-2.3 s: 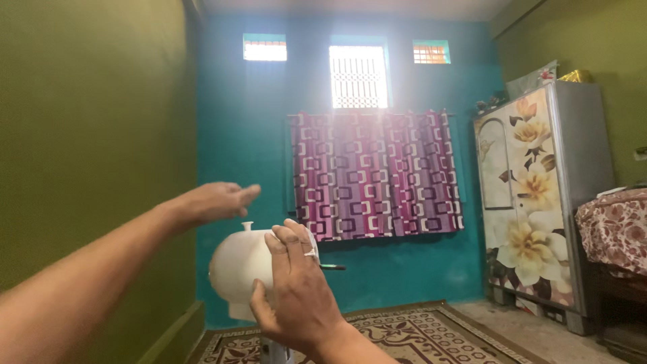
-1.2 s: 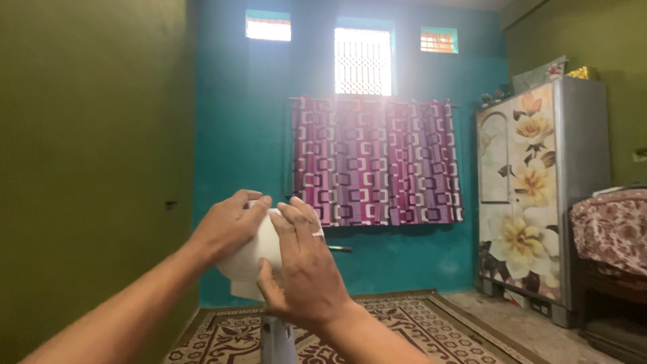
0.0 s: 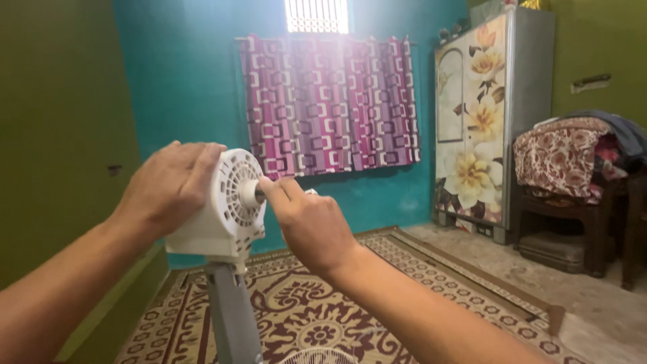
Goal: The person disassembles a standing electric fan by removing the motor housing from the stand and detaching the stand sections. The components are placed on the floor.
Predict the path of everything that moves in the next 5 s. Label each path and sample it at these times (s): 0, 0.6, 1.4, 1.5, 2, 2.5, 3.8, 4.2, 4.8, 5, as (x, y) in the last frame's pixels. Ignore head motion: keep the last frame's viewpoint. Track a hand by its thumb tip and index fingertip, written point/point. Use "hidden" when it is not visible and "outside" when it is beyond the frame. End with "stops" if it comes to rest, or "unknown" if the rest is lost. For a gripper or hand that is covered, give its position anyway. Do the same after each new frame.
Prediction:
left hand: (209, 147)/(222, 154) (206, 148)/(207, 171) (203, 147)/(205, 168) (204, 148)/(207, 169) (209, 150)/(209, 168) (241, 168)/(240, 150) (231, 156)/(235, 150) (184, 133)/(201, 133) (247, 207)/(255, 184) (244, 208)/(263, 188)
right hand: (284, 205)/(267, 184) (261, 187)/(272, 195) (280, 180)/(291, 219) (281, 170)/(294, 196) (272, 180)/(272, 181) (282, 200)/(286, 194) (277, 180)/(289, 192) (273, 202)/(282, 193) (277, 190)/(283, 190) (280, 193)/(286, 190)

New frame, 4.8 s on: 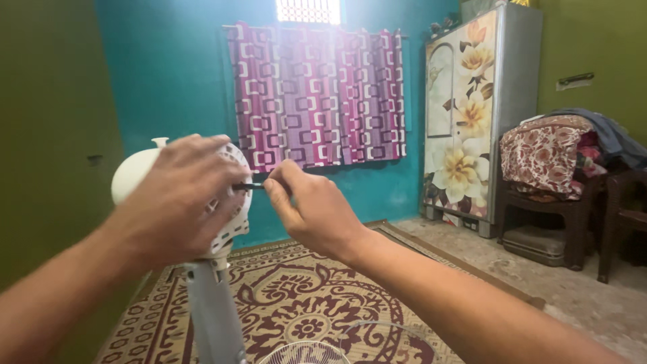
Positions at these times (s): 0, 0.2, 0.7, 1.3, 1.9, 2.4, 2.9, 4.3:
left hand: (237, 202)/(245, 177) (234, 202)/(254, 182) (262, 193)/(253, 185) (249, 205)/(267, 190) (267, 195)/(267, 193) (261, 197)/(256, 188) (256, 202)/(252, 199) (254, 218)/(255, 157)
right hand: (268, 184)/(274, 184) (271, 187)/(277, 184) (272, 195)/(276, 181) (272, 192)/(282, 182) (276, 196)/(284, 186) (279, 193)/(287, 183) (276, 195)/(288, 192) (267, 209)/(279, 164)

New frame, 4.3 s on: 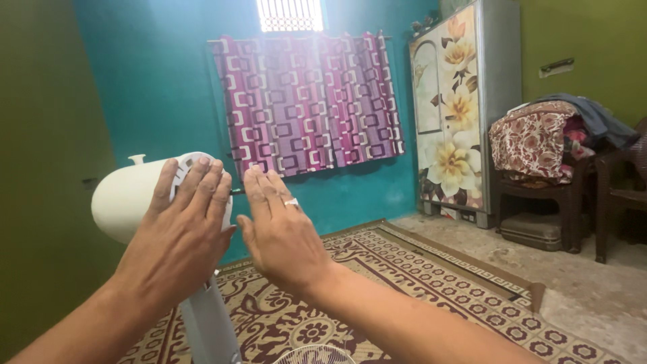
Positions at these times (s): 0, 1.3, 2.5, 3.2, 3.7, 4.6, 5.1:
white pedestal fan body with grey stand: (170, 217) (171, 212) (163, 206) (166, 208) (164, 203) (180, 199) (180, 210)
left hand: (230, 228)/(227, 169) (225, 225)/(224, 171) (193, 284)/(207, 243) (185, 352)/(210, 306) (218, 351)/(214, 301) outside/(218, 347) outside
right hand: (240, 218)/(250, 174) (247, 187)/(249, 183) (245, 176)/(250, 179) (245, 178)/(251, 181) (245, 202)/(252, 164) (180, 308)/(227, 251) (198, 309)/(233, 255)

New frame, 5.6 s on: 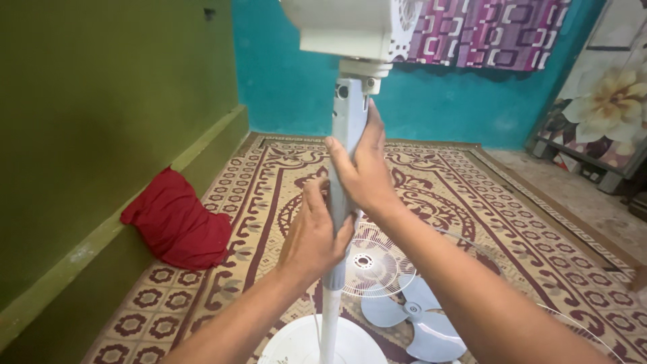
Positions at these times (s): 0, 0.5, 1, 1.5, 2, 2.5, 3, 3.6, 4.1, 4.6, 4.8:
white pedestal fan body with grey stand: (350, 20) (348, 32) (344, 11) (335, 2) (340, 6) (342, 7) (339, 7) (330, 13) (332, 22) (334, 13) (333, 11)
left hand: (354, 216)/(323, 176) (360, 205)/(331, 156) (345, 229)/(325, 181) (333, 243)/(316, 186) (340, 198)/(330, 136) (339, 222)/(331, 171) (362, 193)/(319, 134) (356, 186)/(310, 139) (354, 187)/(315, 163) (357, 191)/(317, 155) (353, 193)/(314, 160)
right hand: (331, 139)/(374, 98) (328, 146)/(373, 109) (329, 178)/(368, 135) (329, 200)/(352, 156) (344, 196)/(358, 147) (353, 232)/(359, 191) (346, 238)/(355, 199) (343, 257)/(348, 216) (336, 248)/(352, 213) (336, 255)/(348, 214) (337, 245)/(351, 212)

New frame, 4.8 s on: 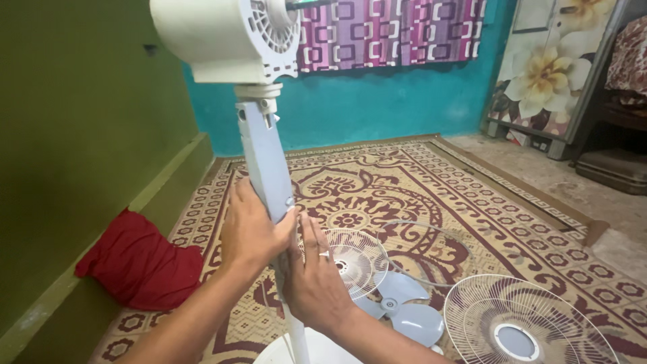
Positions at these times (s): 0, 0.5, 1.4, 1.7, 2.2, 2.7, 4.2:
left hand: (293, 210)/(249, 183) (290, 211)/(250, 192) (293, 220)/(257, 197) (292, 220)/(255, 200) (292, 220)/(257, 203) (292, 218)/(258, 201) (269, 238)/(293, 197)
right hand: (283, 266)/(290, 230) (290, 272)/(300, 224) (300, 223)/(277, 170) (298, 211)/(275, 167) (306, 209)/(281, 166) (319, 246)/(311, 198) (271, 260)/(304, 217)

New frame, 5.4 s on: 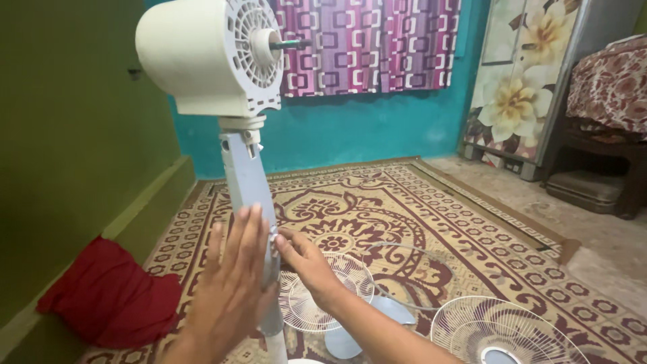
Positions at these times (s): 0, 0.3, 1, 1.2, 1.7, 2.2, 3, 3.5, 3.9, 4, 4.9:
left hand: (276, 281)/(261, 218) (255, 281)/(261, 186) (262, 284)/(267, 191) (260, 283)/(266, 193) (275, 283)/(276, 204) (272, 298)/(267, 214) (269, 298)/(263, 215) (265, 291)/(260, 216) (258, 276)/(258, 216) (255, 269)/(258, 214) (268, 287)/(262, 217)
right hand: (280, 239)/(273, 233) (283, 235)/(271, 236) (285, 224)/(264, 234) (283, 226)/(266, 236) (288, 235)/(271, 239) (286, 234)/(272, 243) (289, 241)/(272, 239) (284, 239)/(271, 243) (288, 248)/(272, 243) (289, 249)/(274, 240) (284, 249)/(273, 248)

